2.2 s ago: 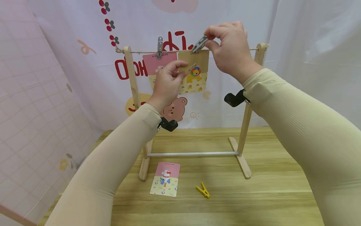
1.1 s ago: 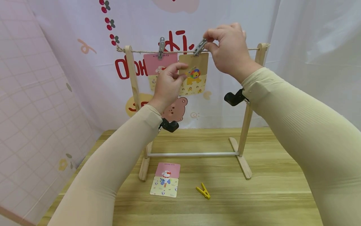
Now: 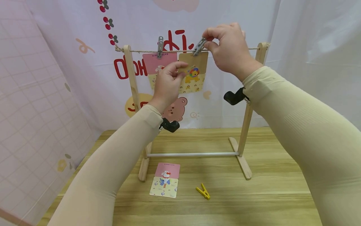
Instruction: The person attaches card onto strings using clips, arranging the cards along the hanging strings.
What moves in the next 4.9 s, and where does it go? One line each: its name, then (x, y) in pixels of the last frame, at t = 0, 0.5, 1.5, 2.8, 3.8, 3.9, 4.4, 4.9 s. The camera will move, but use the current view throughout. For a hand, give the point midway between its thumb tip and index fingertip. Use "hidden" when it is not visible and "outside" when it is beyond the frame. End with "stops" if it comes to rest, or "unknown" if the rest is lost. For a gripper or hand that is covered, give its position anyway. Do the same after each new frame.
left hand: (188, 68) (188, 67) (188, 69) (189, 71) (187, 70) (187, 70) (185, 74) (180, 84)
right hand: (204, 41) (203, 41) (200, 45) (199, 45) (202, 48) (203, 49) (207, 58) (210, 82)

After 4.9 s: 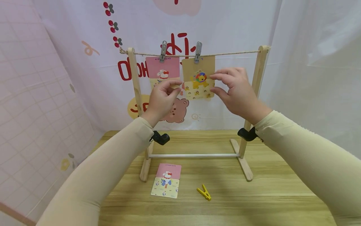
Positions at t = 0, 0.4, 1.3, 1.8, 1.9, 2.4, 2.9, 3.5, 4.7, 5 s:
yellow clothespin: (205, 193) (205, 193) (205, 193) (204, 193) (204, 192) (204, 191) (203, 191) (202, 186) (205, 182) (205, 182)
left hand: (182, 86) (179, 102) (176, 159) (171, 179) (171, 180) (171, 180) (171, 180) (170, 176) stops
right hand: (211, 84) (208, 113) (202, 174) (206, 189) (207, 191) (207, 193) (206, 193) (203, 189) (206, 187) (206, 186)

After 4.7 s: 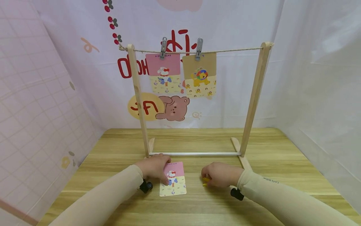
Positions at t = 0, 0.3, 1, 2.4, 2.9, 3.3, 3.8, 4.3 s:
pink and yellow cartoon card: (173, 179) (173, 178) (174, 181) (181, 175) (182, 173) (182, 172) (184, 171) (186, 167)
yellow clothespin: (206, 181) (206, 181) (206, 181) (208, 179) (210, 177) (210, 173) (210, 168) (212, 161)
left hand: (171, 176) (170, 174) (171, 176) (180, 169) (181, 168) (181, 166) (182, 165) (184, 160)
right hand: (207, 185) (207, 185) (207, 185) (209, 183) (211, 181) (211, 176) (212, 171) (212, 164)

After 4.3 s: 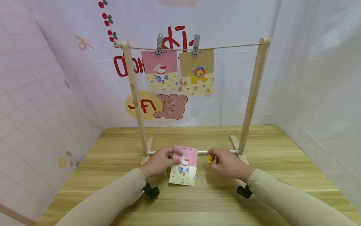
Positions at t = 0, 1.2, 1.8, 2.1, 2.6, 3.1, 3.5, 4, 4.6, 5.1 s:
pink and yellow cartoon card: (184, 166) (189, 149) (195, 137) (198, 131) (202, 122) (206, 115) (210, 112) (214, 105) (216, 98) (219, 94)
yellow clothespin: (210, 159) (214, 140) (218, 129) (220, 125) (223, 117) (225, 112) (228, 108) (232, 102) (236, 94) (239, 89)
left hand: (182, 159) (187, 143) (192, 132) (194, 125) (199, 116) (203, 110) (207, 106) (210, 98) (213, 91) (216, 87)
right hand: (210, 163) (215, 142) (221, 131) (223, 126) (227, 119) (230, 114) (233, 110) (237, 103) (240, 96) (244, 90)

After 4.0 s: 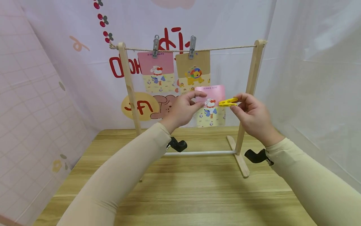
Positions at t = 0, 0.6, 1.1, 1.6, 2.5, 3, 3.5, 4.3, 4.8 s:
pink and yellow cartoon card: (210, 106) (213, 99) (216, 95) (220, 90) (224, 76) (227, 73) (227, 72) (225, 74) (224, 75)
yellow clothespin: (228, 102) (232, 95) (235, 90) (240, 78) (244, 46) (242, 43) (239, 45) (235, 49) (233, 52)
left hand: (207, 99) (209, 92) (212, 88) (217, 82) (221, 68) (225, 64) (225, 63) (223, 67) (223, 70)
right hand: (233, 104) (236, 96) (240, 91) (246, 79) (249, 46) (246, 42) (243, 41) (238, 45) (236, 47)

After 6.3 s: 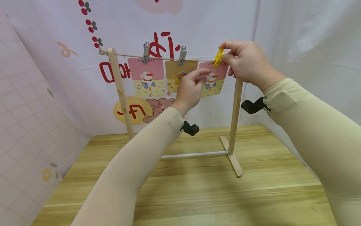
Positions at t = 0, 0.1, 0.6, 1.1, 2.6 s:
yellow clothespin: (219, 58) (219, 58) (219, 57) (220, 53) (219, 50)
left hand: (211, 74) (211, 74) (210, 73) (210, 73) (197, 96)
right hand: (221, 54) (220, 53) (221, 50) (221, 45) (216, 83)

